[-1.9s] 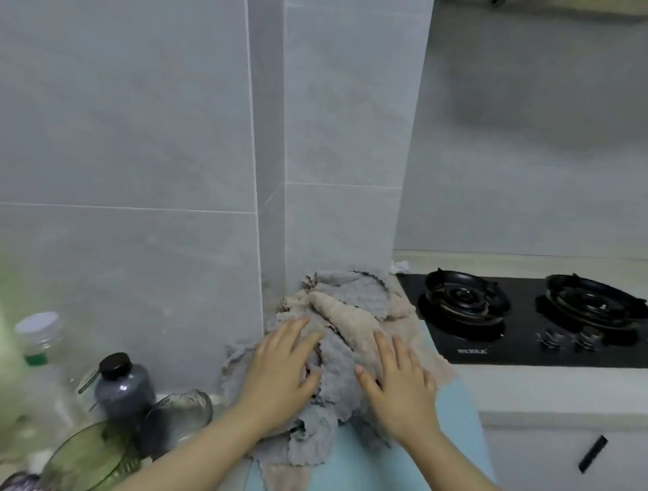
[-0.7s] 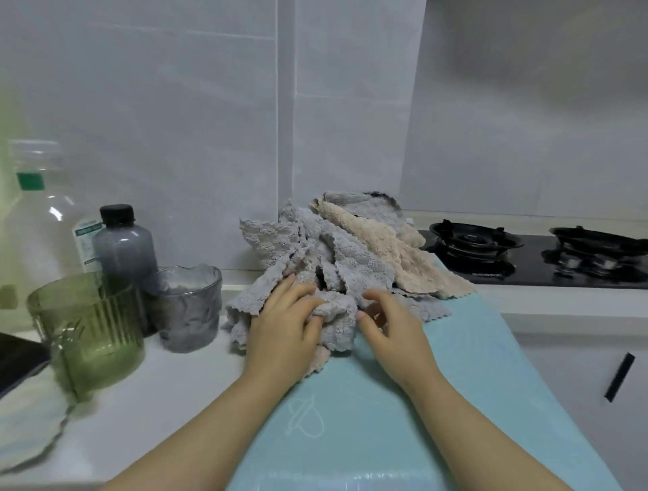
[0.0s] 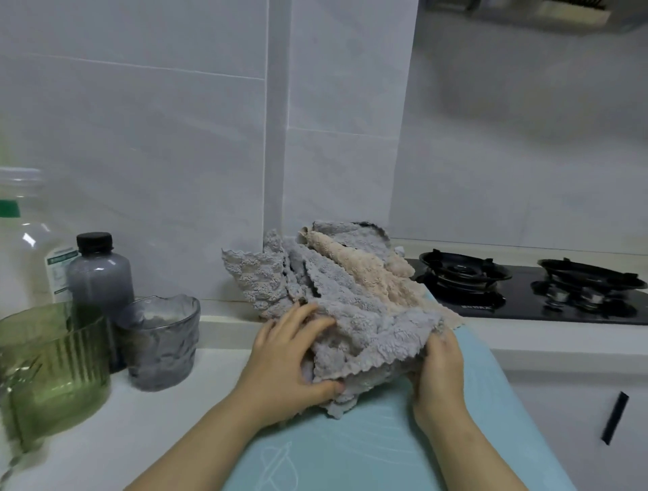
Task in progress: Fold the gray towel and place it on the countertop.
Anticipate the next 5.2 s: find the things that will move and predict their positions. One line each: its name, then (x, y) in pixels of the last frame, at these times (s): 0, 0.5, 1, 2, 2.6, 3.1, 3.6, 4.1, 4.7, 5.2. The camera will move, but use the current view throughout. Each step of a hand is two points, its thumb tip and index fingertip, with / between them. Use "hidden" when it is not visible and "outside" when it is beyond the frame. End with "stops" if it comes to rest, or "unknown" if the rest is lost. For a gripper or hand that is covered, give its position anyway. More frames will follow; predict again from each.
gray towel: (370, 349) (349, 359) (423, 373) (357, 442) (351, 436) (369, 416) (376, 412) (350, 401) (360, 406) (366, 464)
left hand: (341, 382)/(339, 313) (318, 328)/(317, 339) (366, 360)/(380, 314) (329, 387)/(313, 349) (269, 349)/(297, 366) (327, 381)/(312, 348) (330, 386)/(323, 336) (322, 397)/(310, 408) (270, 442)/(300, 414) (290, 358)/(273, 396)
right hand: (418, 331)/(412, 310) (375, 366)/(381, 378) (455, 279)/(408, 291) (412, 388)/(418, 383) (413, 373)/(385, 355) (410, 376)/(419, 354) (415, 409)/(413, 376) (416, 444)/(401, 419) (445, 437)/(441, 453) (456, 392)/(467, 426)

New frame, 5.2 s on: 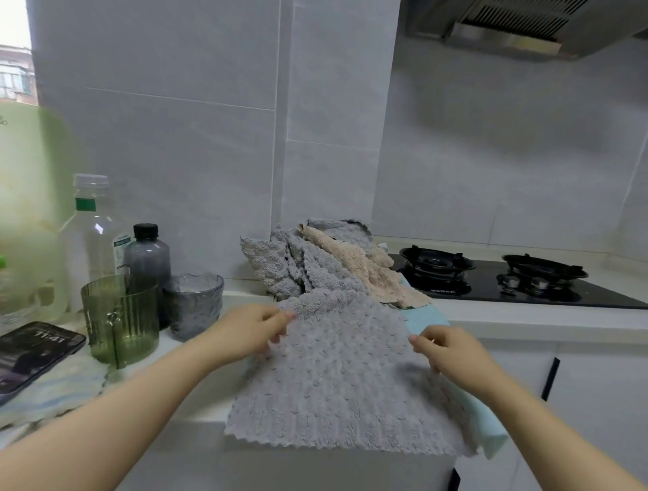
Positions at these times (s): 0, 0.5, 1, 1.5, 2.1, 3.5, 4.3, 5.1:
gray towel: (346, 375) (337, 370) (342, 339) (347, 343) (344, 330) (334, 325) (346, 383) (338, 378)
left hand: (295, 311)/(283, 337) (302, 303)/(307, 299) (303, 261)/(301, 264) (301, 295)/(314, 277) (318, 403)/(315, 385) (255, 359)/(258, 360) (262, 329)/(257, 336) (271, 333)/(266, 334)
right hand: (408, 333)/(416, 356) (383, 314)/(379, 296) (393, 287)/(395, 290) (386, 301)/(385, 290) (378, 399)/(376, 389) (419, 372)/(411, 372) (425, 351)/(435, 366) (404, 345)/(407, 333)

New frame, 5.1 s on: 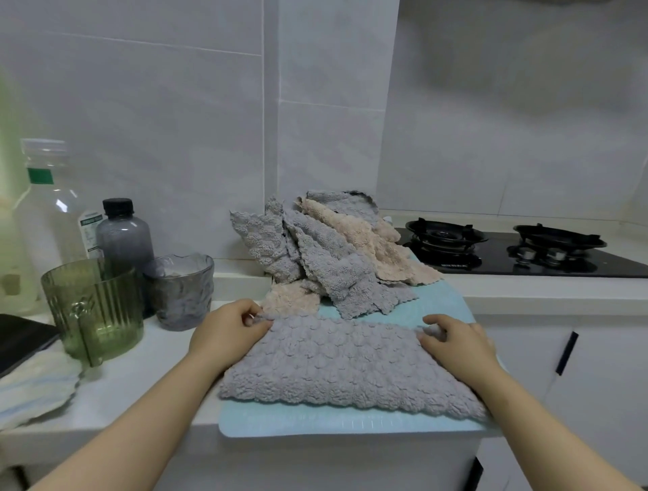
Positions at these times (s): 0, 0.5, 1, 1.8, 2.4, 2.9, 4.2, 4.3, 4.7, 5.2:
gray towel: (346, 364) (352, 362) (352, 344) (370, 347) (306, 345) (289, 340) (366, 348) (366, 346) (368, 319) (433, 299)
left hand: (270, 317)/(264, 318) (268, 318)/(262, 318) (257, 304)/(275, 301) (355, 357)/(350, 311) (262, 330)/(273, 303) (273, 312)/(280, 316) (337, 348)/(338, 322) (337, 334)/(343, 333) (349, 352)/(329, 321) (391, 310)/(359, 279)
right hand: (418, 326)/(420, 312) (429, 324)/(433, 323) (435, 296)/(429, 284) (422, 347)/(459, 354) (335, 283)/(362, 283) (314, 284)/(306, 293) (380, 332)/(387, 302) (381, 329)/(383, 304) (379, 335)/(383, 308) (451, 341)/(449, 318)

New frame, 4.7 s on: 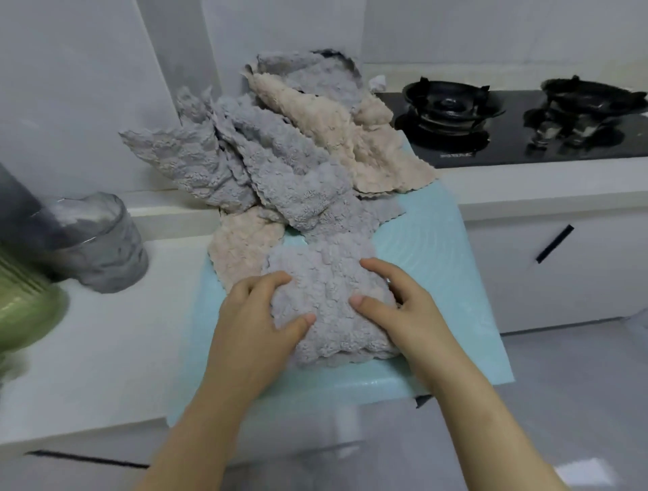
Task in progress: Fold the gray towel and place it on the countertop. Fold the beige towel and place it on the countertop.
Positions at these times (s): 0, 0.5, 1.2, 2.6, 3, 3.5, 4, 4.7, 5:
gray towel: (329, 302) (416, 288) outside outside outside outside outside hidden hidden
left hand: (315, 310)/(291, 270) (364, 269)/(326, 219) outside outside outside outside outside outside outside
right hand: (349, 295)/(355, 260) (434, 305)/(436, 271) outside outside outside outside outside outside outside

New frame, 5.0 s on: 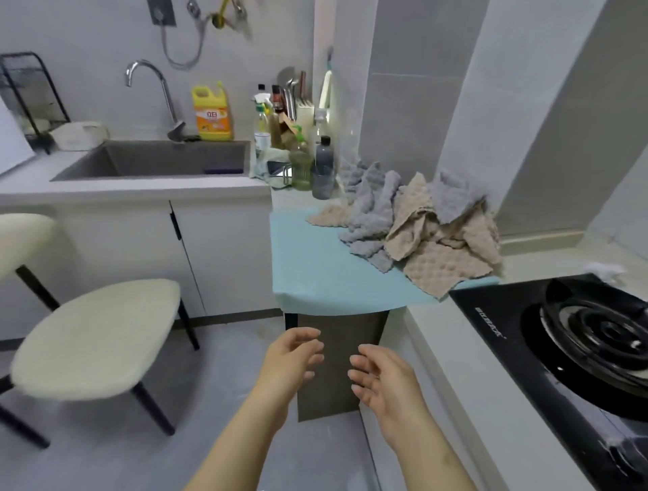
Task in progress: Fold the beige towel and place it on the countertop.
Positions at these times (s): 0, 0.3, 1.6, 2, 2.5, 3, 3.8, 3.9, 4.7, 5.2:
beige towel: (330, 216) (330, 216) (325, 190) (317, 162) (319, 172) (320, 168) (326, 217) (326, 230) (339, 232) (341, 235)
left hand: (318, 342)/(323, 332) (309, 263)/(313, 256) (320, 195)/(316, 196) (315, 153)/(315, 152) (321, 139)/(322, 139) (328, 143)/(333, 141) (331, 185)/(330, 183) (331, 198)/(322, 195) (337, 191)/(340, 188) (305, 251)/(315, 244)
right hand: (361, 348)/(356, 348) (345, 271)/(341, 271) (339, 239)/(355, 228) (335, 209)/(356, 203) (333, 182)/(352, 167) (335, 173)/(338, 157) (357, 209)/(354, 206) (358, 227)/(357, 225) (398, 228)/(395, 221) (321, 263)/(333, 262)

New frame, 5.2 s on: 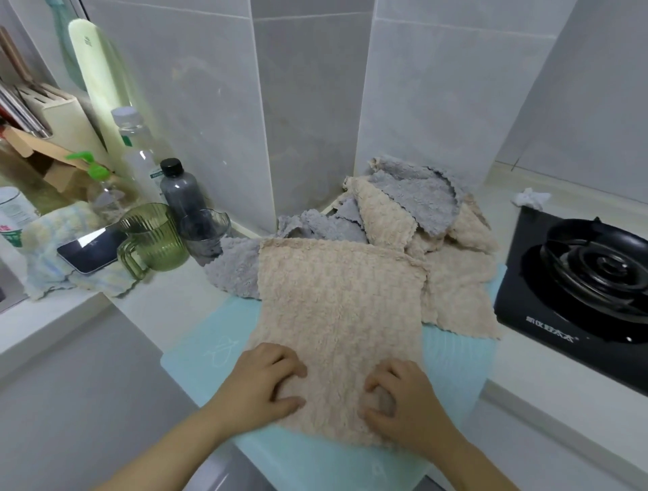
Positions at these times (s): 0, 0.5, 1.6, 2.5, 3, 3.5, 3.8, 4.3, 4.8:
beige towel: (339, 334) (338, 329) (318, 310) (272, 374) (286, 362) (287, 362) (286, 387) (286, 385) (292, 383)
left hand: (303, 401)/(305, 374) (295, 408)/(301, 390) (261, 346)/(272, 335) (225, 312)/(230, 318) (248, 292)/(232, 302) (252, 304)/(248, 288) (251, 316)/(250, 301) (246, 306)/(251, 295) (246, 303)/(250, 287)
right hand: (358, 412)/(360, 387) (353, 442)/(353, 400) (363, 392)/(364, 366) (353, 418)/(354, 412) (378, 376)/(368, 382) (358, 384)/(371, 386) (358, 413)/(372, 407) (384, 415)/(395, 383) (374, 401)/(420, 387)

